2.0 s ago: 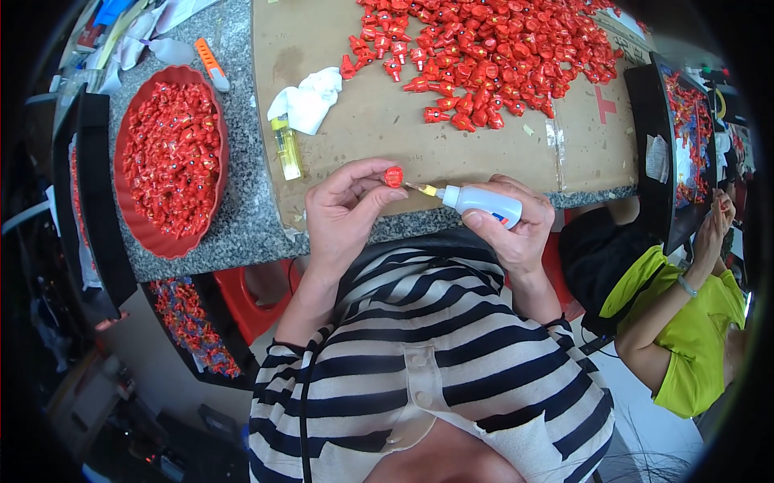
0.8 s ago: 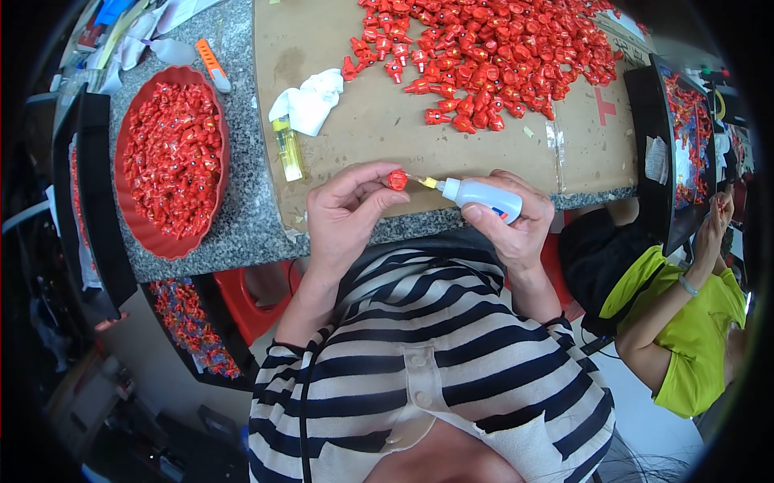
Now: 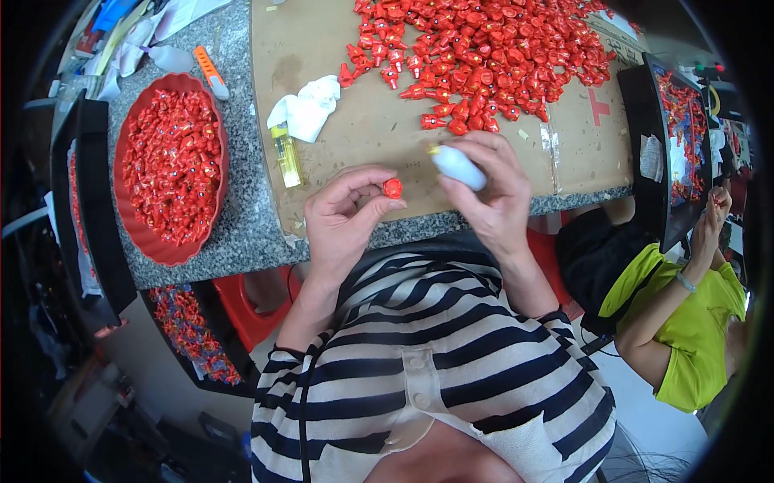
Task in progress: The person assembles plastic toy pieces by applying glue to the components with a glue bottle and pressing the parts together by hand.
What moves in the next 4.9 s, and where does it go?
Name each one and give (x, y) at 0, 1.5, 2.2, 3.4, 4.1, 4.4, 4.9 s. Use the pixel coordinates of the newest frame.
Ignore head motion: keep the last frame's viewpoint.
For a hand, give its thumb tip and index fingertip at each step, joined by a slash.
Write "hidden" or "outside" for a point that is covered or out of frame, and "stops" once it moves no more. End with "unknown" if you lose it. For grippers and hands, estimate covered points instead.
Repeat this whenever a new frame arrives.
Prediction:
white glue bottle with yellow nozzle: (458, 167) (403, 133) stops
pointed red toy head: (392, 187) (379, 197) (411, 208) (413, 210) (409, 207) stops
small red toy part: hidden hidden (441, 197) (425, 201) (422, 199) stops
left hand: (396, 200)/(391, 174) (386, 205)/(380, 182) (413, 218)/(411, 194) (415, 214)/(413, 195) (413, 213)/(410, 194) stops
right hand: (446, 178)/(454, 145) outside (442, 209)/(440, 184) (429, 208)/(429, 195) (429, 204)/(426, 193) stops

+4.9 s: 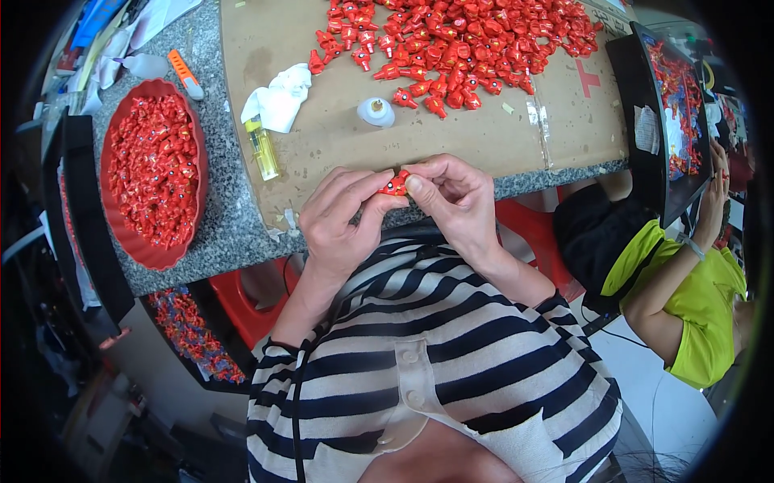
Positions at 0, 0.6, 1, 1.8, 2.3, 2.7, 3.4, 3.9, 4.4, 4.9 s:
white glue bottle with yellow nozzle: (375, 112) (375, 112) (375, 112) (375, 112) (399, 117) (466, 127) (431, 164) (453, 195) stops
pointed red toy head: (393, 187) (390, 185) (388, 193) (204, 168) (243, 144) stops
small red toy part: (403, 176) (405, 176) (406, 193) (203, 157) (240, 159) stops
pointed red toy head: (362, 58) (362, 58) (362, 58) (362, 58) (361, 60) (368, 72) (372, 173) (371, 176) (372, 175) hidden
left hand: (396, 193)/(388, 174) (388, 198)/(389, 173) (389, 203)/(389, 178) (213, 178)/(188, 167) (350, 67)/(344, 55) (377, 82)/(366, 64) (376, 186)/(371, 159) (371, 187)/(368, 163) (370, 186)/(369, 162) unknown
right hand: (411, 182)/(407, 176) (418, 173)/(410, 175) (416, 200)/(414, 183) (421, 156)/(431, 120) (399, 135)/(411, 103) (452, 140)/(465, 109) (423, 178)/(434, 137) (436, 209)/(445, 175) stops

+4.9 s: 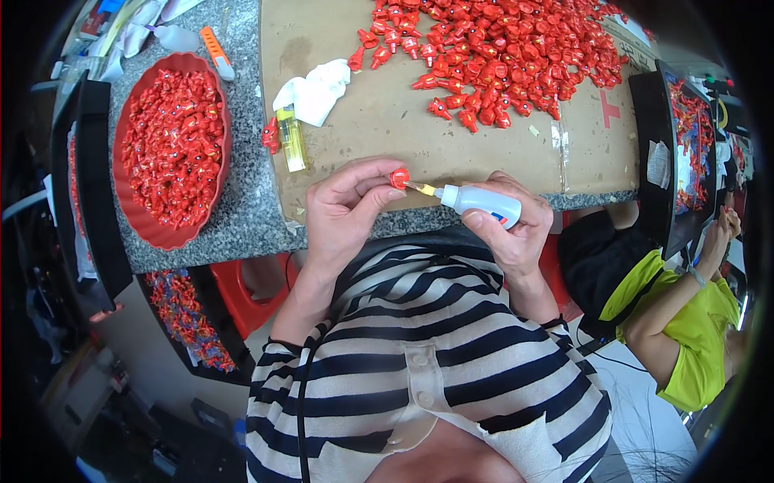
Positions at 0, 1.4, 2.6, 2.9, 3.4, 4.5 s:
white glue bottle with yellow nozzle: (480, 204) (482, 202) (478, 197) (492, 178) (431, 136) (431, 136)
pointed red toy head: hidden hidden (397, 179) (397, 176) (389, 178) (406, 196)
right hand: (460, 217)/(470, 188) (463, 213)/(471, 187) (459, 208)/(469, 180) (468, 196)/(479, 163) (451, 149)/(464, 113) (495, 153)/(492, 141)

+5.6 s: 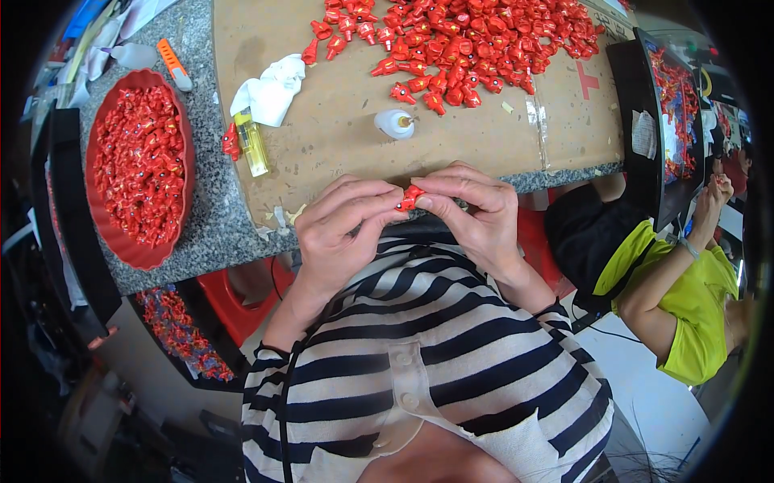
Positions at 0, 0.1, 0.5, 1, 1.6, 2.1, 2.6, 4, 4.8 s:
white glue bottle with yellow nozzle: (394, 123) (394, 123) (394, 123) (394, 123) (394, 123) (394, 123) (394, 123) (394, 123) (445, 146)
pointed red toy head: (405, 203) (406, 204) (404, 206) (399, 199) (388, 202) (369, 198) hidden hidden hidden
small red toy part: (414, 192) (414, 194) (411, 196) (408, 189) (400, 195) (387, 187) hidden hidden hidden
pointed red toy head: (310, 52) (310, 52) (310, 52) (310, 52) (310, 52) (310, 52) (310, 52) (310, 52) (374, 160)
left hand: (397, 210)/(397, 194) (395, 211)/(398, 197) (391, 211)/(396, 198) (391, 205)/(392, 190) (382, 208)/(378, 190) (363, 207)/(356, 188) (210, 160)/(194, 136) (195, 116)/(157, 90) (356, 161)/(363, 140)
right hand: (422, 201)/(419, 182) (421, 204)/(418, 185) (418, 204)/(416, 188) (414, 198)/(412, 180) (409, 204)/(407, 184) (417, 195)/(419, 175) (413, 164)/(434, 122) (392, 146)/(400, 111) (416, 161)/(432, 123)

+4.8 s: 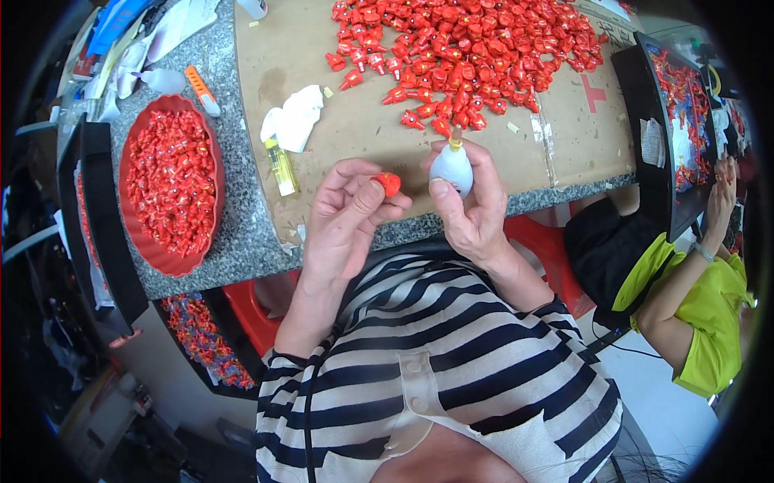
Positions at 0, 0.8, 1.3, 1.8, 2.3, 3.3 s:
white glue bottle with yellow nozzle: (451, 169) (437, 182) (466, 214) (458, 212) stops
pointed red toy head: (387, 184) (403, 194) (385, 195) (385, 193) (385, 190) hidden
left hand: (370, 185)/(377, 165) (399, 202)/(394, 178) (385, 204)/(384, 178) stops
right hand: (427, 184)/(440, 148) (417, 196)/(426, 161) (444, 230)/(452, 192) (438, 226)/(443, 190) stops

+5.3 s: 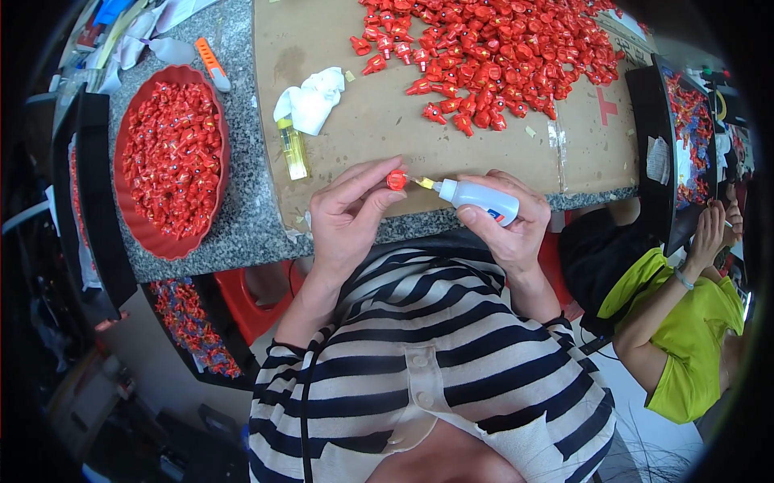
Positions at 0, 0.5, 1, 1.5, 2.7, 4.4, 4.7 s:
white glue bottle with yellow nozzle: (480, 199) (458, 161) (427, 139) stops
pointed red toy head: hidden (393, 174) (386, 182) (386, 185) (424, 205) stops
right hand: (457, 211)/(467, 177) (445, 175)/(455, 139) (501, 71)/(508, 42) outside (453, 201)/(446, 182) (436, 205)/(433, 196) (435, 205)/(434, 195)

